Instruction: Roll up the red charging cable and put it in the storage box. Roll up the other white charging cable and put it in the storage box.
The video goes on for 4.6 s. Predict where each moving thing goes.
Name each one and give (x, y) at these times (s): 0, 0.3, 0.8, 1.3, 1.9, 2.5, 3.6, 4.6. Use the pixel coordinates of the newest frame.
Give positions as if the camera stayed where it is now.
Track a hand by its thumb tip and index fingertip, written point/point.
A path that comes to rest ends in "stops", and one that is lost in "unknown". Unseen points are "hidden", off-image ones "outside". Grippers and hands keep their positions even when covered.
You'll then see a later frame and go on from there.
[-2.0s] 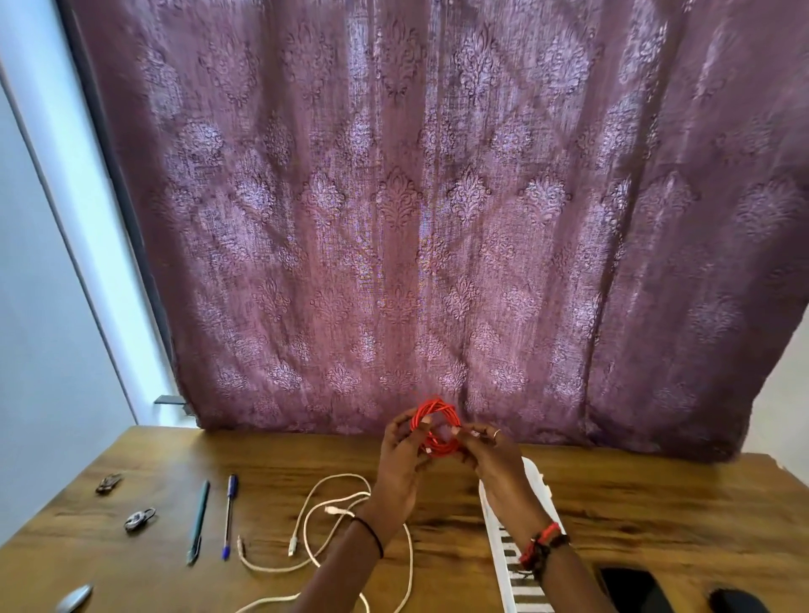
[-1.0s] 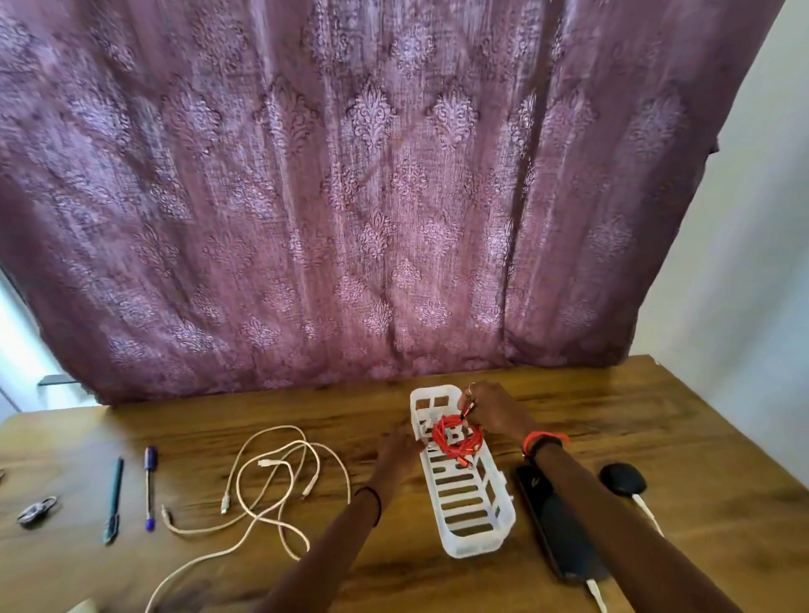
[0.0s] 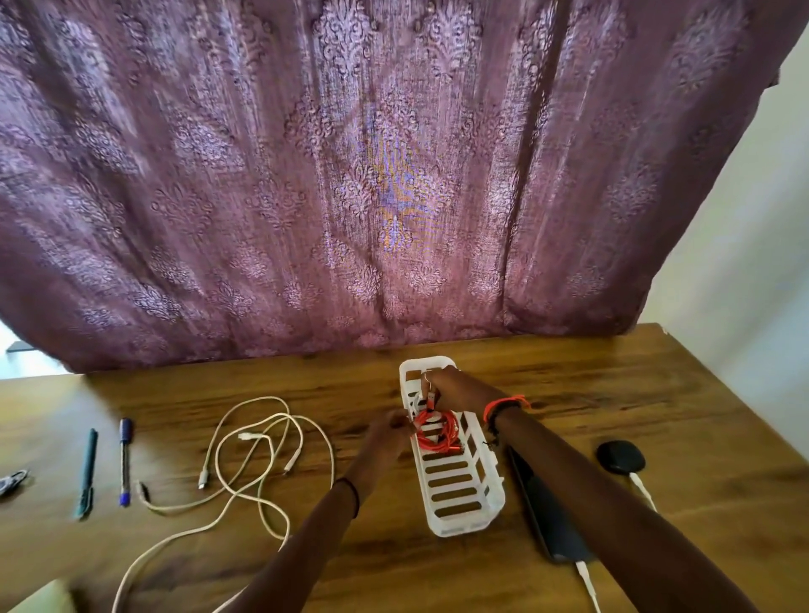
white charging cable: (236, 498) (236, 498) (236, 498) (236, 498) (186, 514) (12, 489) (142, 522) (139, 440)
left hand: (418, 424)/(422, 421) (418, 426)/(423, 420) (407, 423)/(412, 421) (244, 449)/(243, 440) (250, 430)/(257, 412) (170, 317)/(188, 326) (218, 268)/(244, 249) (230, 290)/(253, 309)
right hand: (433, 400)/(430, 397) (432, 393)/(431, 402) (432, 369)/(424, 374) (311, 419)/(310, 425) (253, 444)/(257, 446) (228, 315)/(218, 306) (242, 348)/(242, 357) (261, 263)/(247, 250)

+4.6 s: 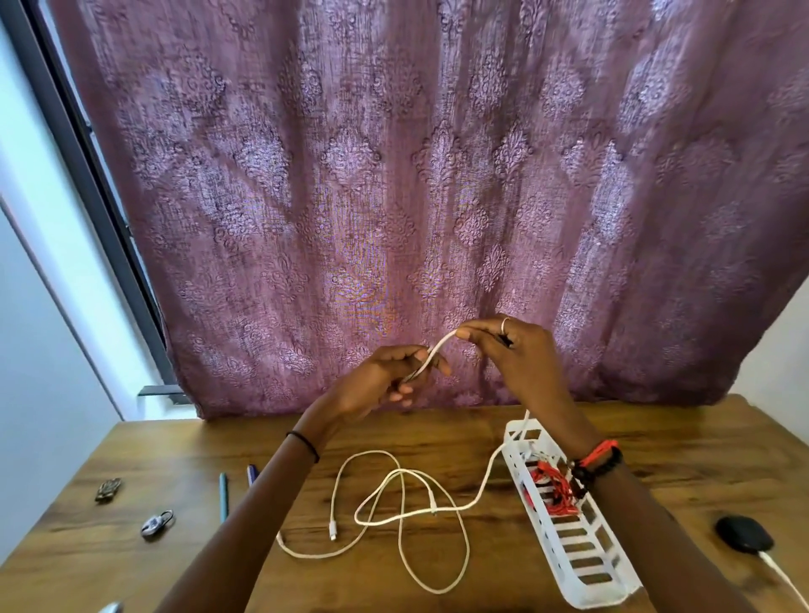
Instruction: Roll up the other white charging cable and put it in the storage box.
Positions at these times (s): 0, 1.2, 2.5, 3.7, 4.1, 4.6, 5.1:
white charging cable: (487, 474) (472, 522) (449, 350) (507, 331) (629, 352) (640, 374) (587, 350)
left hand: (428, 353)/(449, 370) (412, 328)/(424, 321) (418, 313)/(455, 309) (468, 314)/(473, 332) (526, 325)/(551, 325) (521, 327)/(563, 324) (491, 308)/(517, 288)
right hand: (460, 333)/(454, 322) (428, 403)/(425, 404) (452, 320)/(443, 311) (499, 353)/(490, 357) (557, 309)/(560, 300) (541, 318)/(530, 310) (512, 327)/(496, 321)

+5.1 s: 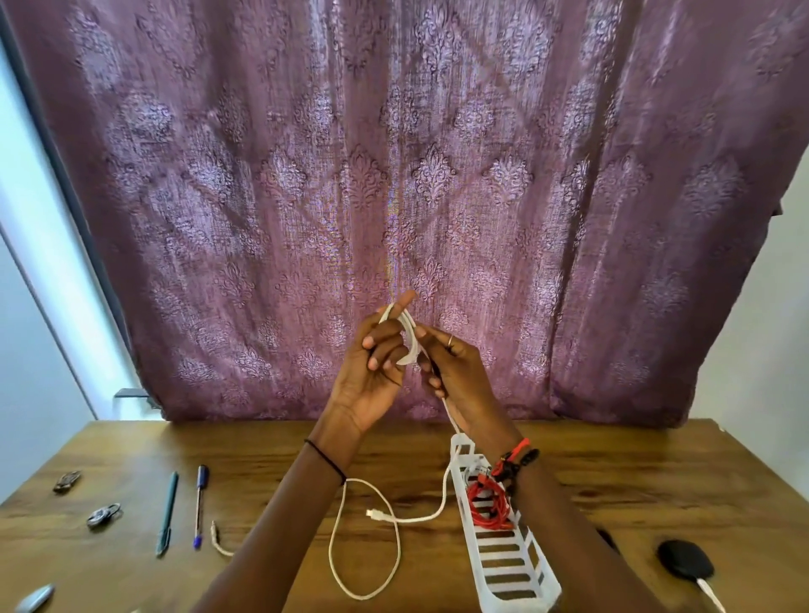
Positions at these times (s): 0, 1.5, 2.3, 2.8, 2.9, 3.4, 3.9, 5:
white charging cable: (406, 339) (377, 357) (412, 394) (410, 417) (408, 416) (413, 411) (417, 400) (392, 411)
left hand: (389, 312)/(418, 295) (378, 357)/(402, 357) (407, 373)/(434, 375) (406, 395)/(426, 405) (403, 394)/(422, 403) (407, 389)/(416, 402) (410, 378)/(423, 385) (378, 396)/(391, 395)
right hand: (417, 332)/(408, 326) (403, 335)/(399, 332) (424, 395)/(415, 354) (425, 408)/(409, 392) (417, 408)/(412, 392) (430, 407)/(416, 378) (433, 386)/(429, 367) (432, 404)/(426, 399)

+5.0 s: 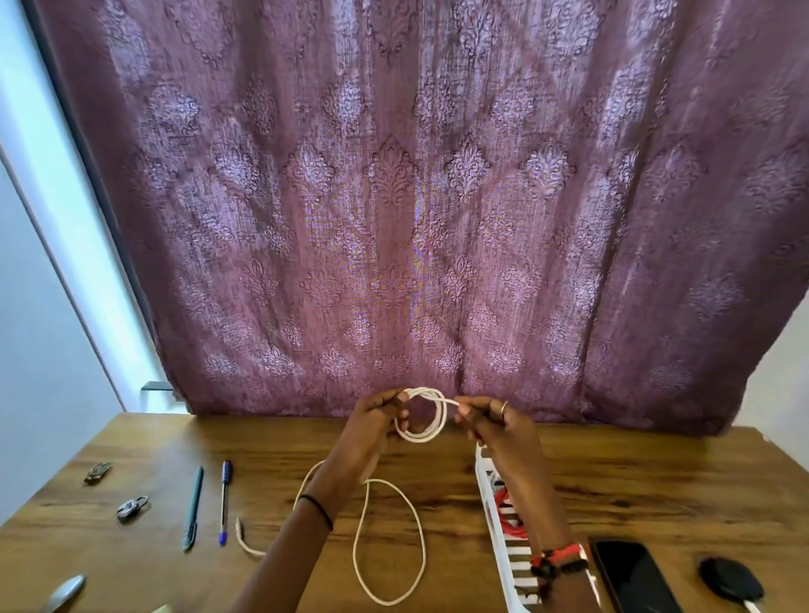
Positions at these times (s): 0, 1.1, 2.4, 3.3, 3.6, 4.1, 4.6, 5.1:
white charging cable: (421, 415) (443, 419) (434, 414) (434, 411) (441, 408) (444, 416) (434, 414) (440, 417)
left hand: (407, 399)/(420, 397) (435, 411)/(447, 412) (421, 409)/(415, 409) (421, 418)/(429, 424) (433, 417)/(444, 420) (438, 421)/(452, 430) (422, 416)/(435, 410) (433, 418)/(444, 410)
right hand: (464, 408)/(456, 402) (459, 410)/(457, 402) (460, 412)/(457, 416) (467, 411)/(469, 410) (465, 408)/(473, 407) (461, 407)/(472, 400) (445, 411)/(461, 394) (449, 427)/(453, 399)

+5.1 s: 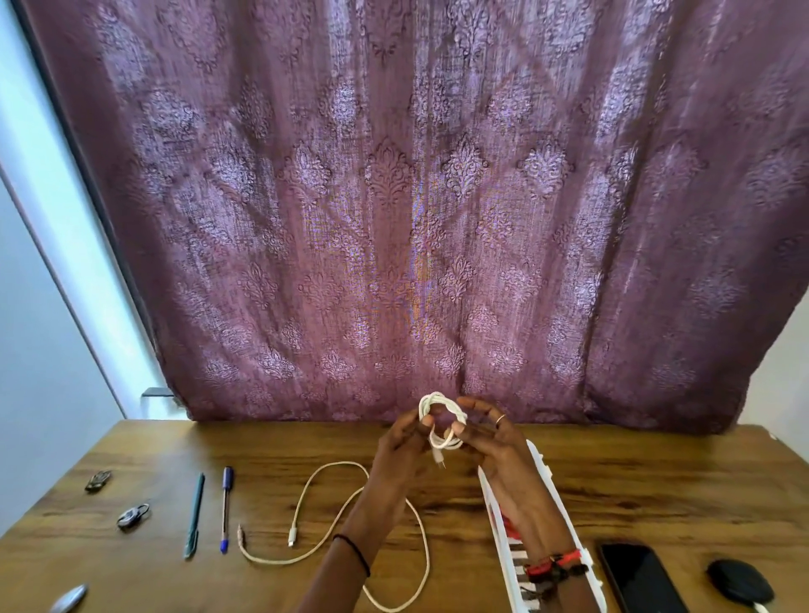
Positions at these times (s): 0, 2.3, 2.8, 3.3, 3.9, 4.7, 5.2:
white charging cable: (441, 421) (429, 432) (410, 442) (421, 448) (435, 452) (419, 421) (418, 443)
left hand: (434, 423)/(445, 414) (429, 443)/(418, 434) (404, 431)/(412, 435) (410, 434)/(408, 431) (419, 451)/(434, 441) (415, 428)/(414, 406) (413, 446)/(426, 435)

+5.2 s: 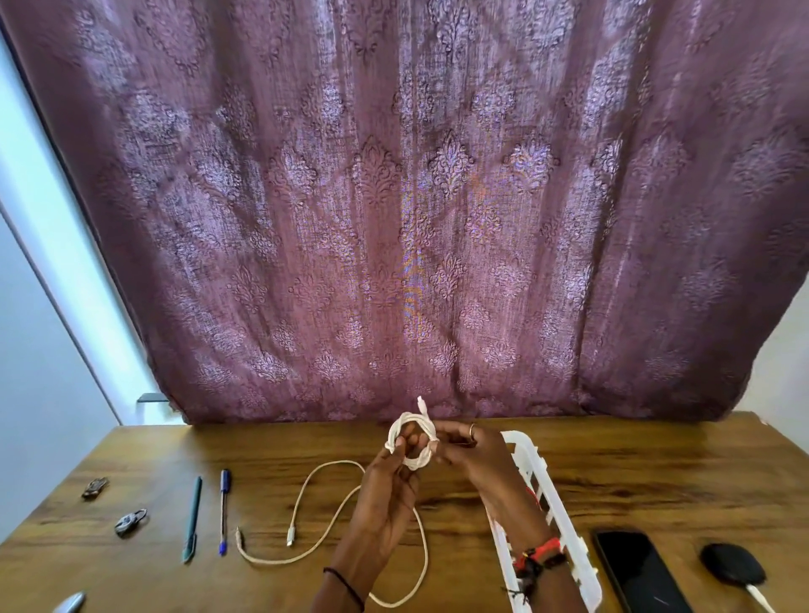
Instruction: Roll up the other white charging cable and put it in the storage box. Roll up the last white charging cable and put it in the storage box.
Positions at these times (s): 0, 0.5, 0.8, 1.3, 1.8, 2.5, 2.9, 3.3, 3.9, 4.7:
white charging cable: (412, 439) (442, 473) (487, 477) (525, 507) (527, 532) (525, 549) (531, 552) stops
white charging cable: (335, 522) (335, 522) (335, 522) (335, 522) (335, 522) (335, 522) (335, 522) (335, 522) (335, 522) (355, 505)
left hand: (407, 442)/(420, 430) (424, 453)/(438, 454) (475, 477)/(482, 472) (515, 503)/(517, 500) (505, 524)/(499, 513) (498, 530)/(495, 519) (441, 522)/(450, 517) (385, 504)/(393, 496) (365, 547)/(356, 553) (341, 485)/(340, 483)
right hand: (430, 446)/(423, 428) (462, 462)/(458, 451) (490, 449)/(496, 445) (545, 506)/(543, 496) (558, 513)/(552, 515) (549, 517)/(543, 516) (561, 526)/(551, 531) (567, 507)/(561, 520) (411, 515)/(404, 511) (411, 470)/(402, 469)

